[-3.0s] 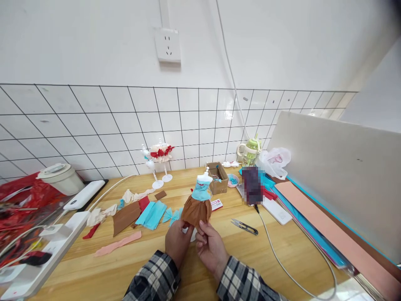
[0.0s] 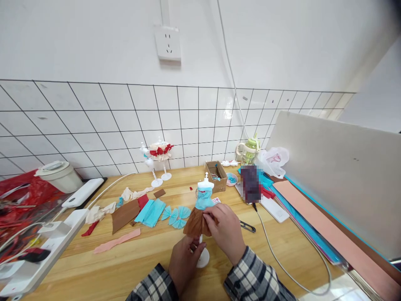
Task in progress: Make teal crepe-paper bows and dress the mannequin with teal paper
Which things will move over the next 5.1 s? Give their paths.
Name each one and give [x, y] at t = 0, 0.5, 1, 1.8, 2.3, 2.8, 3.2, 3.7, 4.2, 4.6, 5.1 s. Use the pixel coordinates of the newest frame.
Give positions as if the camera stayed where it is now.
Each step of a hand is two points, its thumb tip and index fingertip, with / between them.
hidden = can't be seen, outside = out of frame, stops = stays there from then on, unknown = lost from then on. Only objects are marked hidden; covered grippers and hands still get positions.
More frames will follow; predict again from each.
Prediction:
small mannequin in teal and brown paper dress: [202, 214] [201, 215] [203, 216] [183, 261] [183, 267] [185, 267] [185, 266] [185, 266] [185, 263] stops
left hand: [202, 244]/[200, 244] [201, 241]/[199, 244] [202, 245]/[200, 246] [159, 247]/[160, 235] [176, 274]/[178, 272] [186, 269]/[185, 266] [182, 285]/[185, 278] [183, 267]/[186, 267] [183, 263]/[185, 260] [179, 257]/[179, 256] [171, 265]/[178, 258]
right hand: [206, 216]/[204, 215] [210, 233]/[204, 228] [210, 216]/[209, 215] [199, 247]/[195, 242] [197, 276]/[193, 257] [197, 277]/[193, 258] [197, 277]/[192, 259] [196, 278]/[191, 259] [198, 277]/[186, 267] stops

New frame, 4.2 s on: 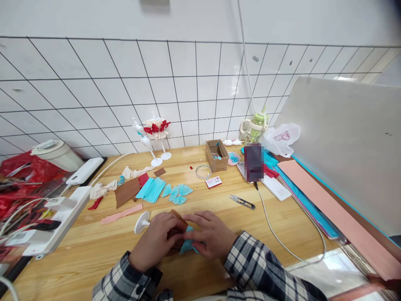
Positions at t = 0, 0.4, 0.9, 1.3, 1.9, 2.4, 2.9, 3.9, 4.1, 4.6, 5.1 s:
thin white tape roll: [203, 172] [203, 172] [203, 172] [203, 172] [201, 171] [190, 185] [174, 194] [165, 197] [172, 203] [175, 209] [174, 201]
left hand: [181, 235]/[182, 232] [177, 230]/[177, 229] [169, 237]/[176, 231] [166, 248]/[172, 236] [153, 248]/[159, 234] [176, 219]/[183, 203] [179, 206]/[182, 205] [169, 207]/[172, 204] [176, 215]/[178, 211] [174, 214]/[179, 210] [182, 219]/[181, 213]
right hand: [195, 247]/[183, 239] [195, 246]/[185, 237] [195, 246]/[184, 237] [195, 240]/[183, 232] [203, 180]/[202, 176] [200, 189]/[199, 191] [187, 200]/[189, 202] [194, 200]/[189, 186] [186, 210]/[177, 201] [187, 210]/[182, 203] [187, 206]/[190, 202]

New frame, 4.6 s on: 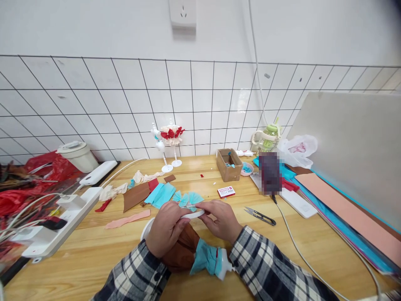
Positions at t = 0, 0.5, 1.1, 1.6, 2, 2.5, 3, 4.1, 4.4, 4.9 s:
thin white tape roll: [189, 212] [189, 201] [186, 206] [187, 205] [187, 204] [182, 199] [191, 197] [183, 194] [178, 192] [162, 190]
left hand: [187, 218]/[192, 215] [196, 225]/[195, 217] [192, 221]/[194, 223] [193, 221]/[196, 223] [193, 220]/[194, 221] [182, 210]/[185, 210] [175, 202]/[179, 204] [187, 207]/[188, 205] [187, 207]/[183, 204] [176, 202]/[169, 194]
right hand: [201, 215]/[196, 207] [202, 210]/[204, 207] [198, 210]/[204, 203] [198, 211]/[206, 202] [198, 210]/[202, 207] [209, 202]/[204, 193] [203, 206]/[196, 203] [195, 211]/[197, 214] [194, 212]/[191, 212] [250, 214]/[255, 208]

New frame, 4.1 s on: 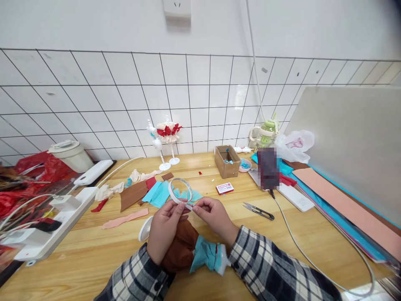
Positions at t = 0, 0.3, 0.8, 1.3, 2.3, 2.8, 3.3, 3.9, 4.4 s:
thin white tape roll: [180, 191] [175, 189] [159, 188] [160, 188] [161, 199] [163, 200] [163, 200] [162, 198] [165, 199]
black thread snips: [259, 212] [259, 212] [254, 208] [208, 186] [191, 207] [192, 208] [192, 208] stops
left hand: [185, 204]/[186, 202] [185, 204]/[181, 202] [174, 199]/[167, 192] [177, 202]/[169, 194] [186, 205]/[175, 190] [188, 207]/[177, 191] [188, 207]/[175, 190] [188, 207]/[176, 188] [191, 209]/[179, 189]
right hand: [193, 208]/[196, 211] [193, 210]/[189, 210] [248, 210]/[254, 204] [206, 190]/[206, 191] [190, 213]/[190, 214] stops

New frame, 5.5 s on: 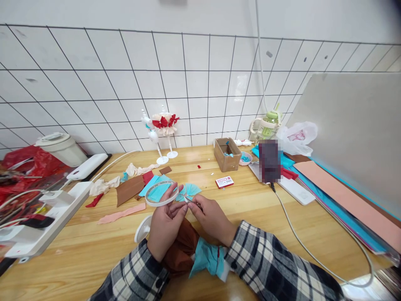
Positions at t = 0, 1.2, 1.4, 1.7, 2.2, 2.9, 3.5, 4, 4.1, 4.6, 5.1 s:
thin white tape roll: [162, 193] [163, 201] [165, 201] [166, 200] [166, 200] [165, 197] [168, 195] [167, 195] [168, 195] stops
left hand: [188, 203]/[175, 183] [185, 200]/[179, 193] [187, 201]/[181, 193] [187, 203]/[180, 189] [187, 203]/[179, 188] [179, 196]/[182, 194] [186, 203]/[181, 193] [185, 202]/[180, 190] [186, 203]/[182, 191] stops

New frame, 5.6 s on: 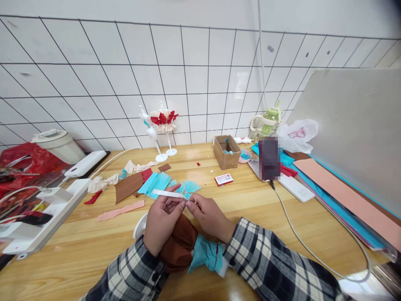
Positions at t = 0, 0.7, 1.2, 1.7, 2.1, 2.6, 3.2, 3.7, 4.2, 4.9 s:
thin white tape roll: [168, 193] [166, 190] [168, 185] [166, 183] [166, 183] [175, 182] [163, 180] [160, 185] [163, 186] [163, 187]
black thread snips: [193, 201] [189, 202] [193, 203] [194, 203] [201, 196] [201, 196] [188, 204] [188, 202] stops
left hand: [187, 201]/[180, 185] [180, 194]/[178, 189] [182, 197]/[175, 187] [177, 194]/[169, 184] [177, 195]/[170, 183] [185, 201]/[174, 182] [182, 197]/[170, 182] [186, 200]/[175, 185] stops
right hand: [187, 204]/[189, 210] [188, 205]/[190, 212] [187, 206]/[190, 212] [187, 204]/[189, 208] [190, 201]/[191, 193] [193, 199]/[191, 194] [190, 203]/[189, 212] stops

